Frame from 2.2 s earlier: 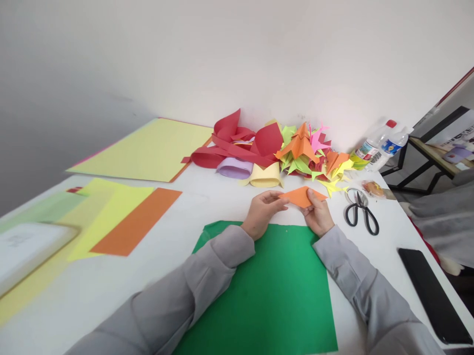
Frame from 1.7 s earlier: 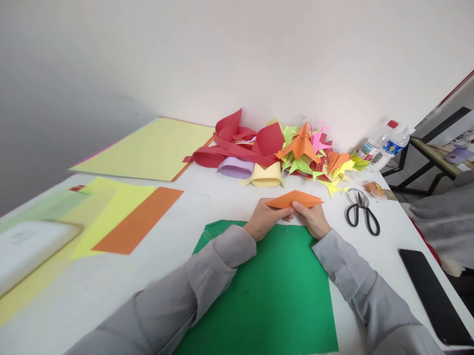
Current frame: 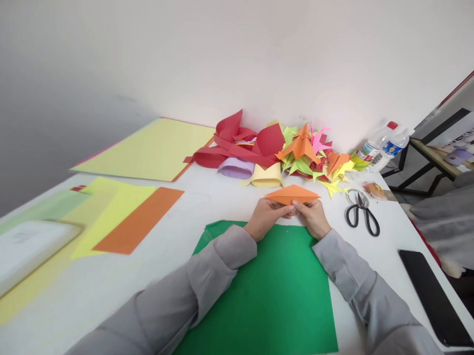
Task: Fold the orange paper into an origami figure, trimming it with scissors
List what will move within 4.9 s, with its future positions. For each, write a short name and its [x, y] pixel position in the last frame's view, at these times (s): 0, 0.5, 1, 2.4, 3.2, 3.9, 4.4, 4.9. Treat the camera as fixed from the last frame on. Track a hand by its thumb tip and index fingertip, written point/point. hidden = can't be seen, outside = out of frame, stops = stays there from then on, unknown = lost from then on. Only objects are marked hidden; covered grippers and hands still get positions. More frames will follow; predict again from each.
folded orange origami paper: [292, 194] [288, 194] [285, 192] [277, 193] [276, 187] [291, 189] [295, 195] [298, 201]
left hand: [297, 209]/[295, 207] [292, 204]/[290, 207] [290, 202]/[287, 206] [282, 193]/[279, 197] [289, 198]/[284, 212] [295, 213]/[292, 218] [298, 217]/[292, 222] [298, 216]/[294, 223]
right hand: [293, 202]/[295, 209] [296, 198]/[301, 207] [307, 192]/[310, 202] [294, 200]/[295, 210] [293, 200]/[292, 215] [291, 204]/[294, 211] [303, 195]/[303, 200] unknown

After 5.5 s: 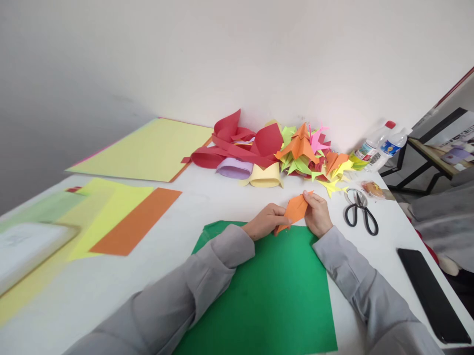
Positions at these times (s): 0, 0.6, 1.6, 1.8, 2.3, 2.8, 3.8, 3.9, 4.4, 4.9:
folded orange origami paper: [295, 209] [296, 209] [279, 187] [278, 188] [276, 188] [276, 196] [273, 197] [273, 200] [273, 201] [278, 211]
left hand: [294, 222]/[288, 230] [292, 222]/[287, 230] [284, 195]/[283, 201] [285, 197]/[282, 201] [284, 196]/[279, 197] [273, 184]/[268, 194] [283, 195]/[278, 198] [277, 189]/[275, 193] [274, 182]/[277, 189] [284, 198]/[285, 200]
right hand: [304, 192]/[302, 198] [309, 188]/[306, 194] [287, 207]/[290, 209] [285, 209]/[288, 210] [284, 209]/[287, 210] [281, 214]/[285, 218] [279, 218]/[283, 221] [278, 219]/[282, 222] [278, 219]/[283, 222] [283, 209]/[283, 219]

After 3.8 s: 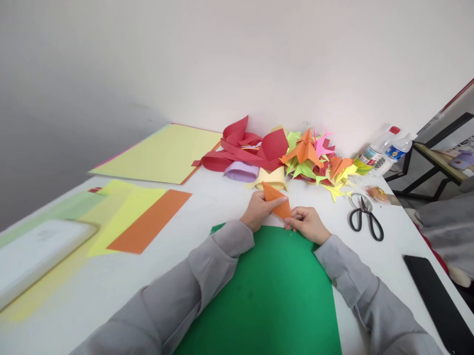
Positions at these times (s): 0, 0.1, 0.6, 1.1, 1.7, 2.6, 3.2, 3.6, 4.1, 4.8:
folded orange origami paper: [278, 200] [278, 203] [278, 204] [283, 214] [284, 214] [289, 210] [287, 201] [290, 201] [291, 204] [287, 202]
left hand: [288, 198]/[283, 201] [283, 192]/[280, 196] [279, 186]/[282, 192] [289, 201]/[290, 203] [291, 205]/[291, 202] [293, 203]/[290, 209] [286, 196]/[286, 196] [288, 198]/[289, 194] [289, 202]/[290, 191] [288, 198]/[285, 188]
right hand: [283, 220]/[288, 223] [282, 222]/[287, 225] [283, 221]/[288, 225] [288, 212]/[287, 222] [290, 210]/[289, 219] [295, 205]/[296, 215] [294, 209]/[295, 195] [299, 204]/[298, 195] [301, 202]/[298, 199] [295, 208]/[290, 205]

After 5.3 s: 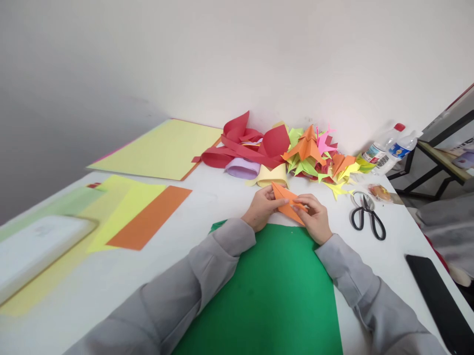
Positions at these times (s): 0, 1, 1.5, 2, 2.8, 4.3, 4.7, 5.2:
left hand: [290, 200]/[286, 188] [297, 207]/[287, 206] [300, 210]/[287, 209] [300, 209]/[287, 209] [297, 205]/[284, 206] [297, 201]/[289, 200] [297, 200]/[288, 199] [296, 201]/[284, 203]
right hand: [295, 207]/[293, 203] [300, 201]/[301, 203] [299, 200]/[303, 202] [299, 201]/[303, 203] [298, 201]/[297, 205] [300, 197]/[299, 202] [297, 197]/[299, 204] [295, 199]/[297, 206]

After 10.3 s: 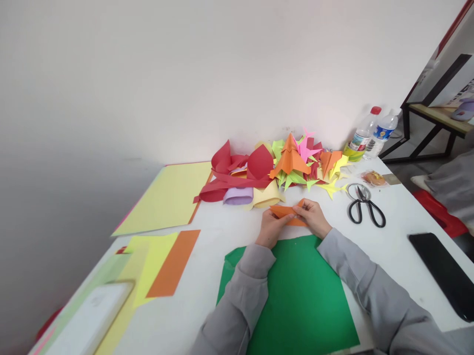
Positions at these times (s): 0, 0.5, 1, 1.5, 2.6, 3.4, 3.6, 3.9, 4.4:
folded orange origami paper: [287, 214] [285, 211] [285, 211] [286, 212] [287, 212] [276, 205] [279, 207] [283, 207] [282, 205]
left hand: [295, 215]/[291, 211] [291, 212]/[287, 207] [291, 213]/[288, 207] [292, 213]/[288, 207] [292, 213]/[289, 208] [282, 205]/[279, 201] [284, 206]/[280, 203] [287, 207]/[283, 206] [289, 208]/[285, 207]
right hand: [293, 207]/[300, 213] [294, 204]/[298, 214] [293, 205]/[297, 213] [292, 208]/[301, 214] [293, 207]/[299, 215] [298, 202]/[294, 207] [291, 210]/[294, 212] [291, 209]/[294, 208] [292, 209]/[288, 209]

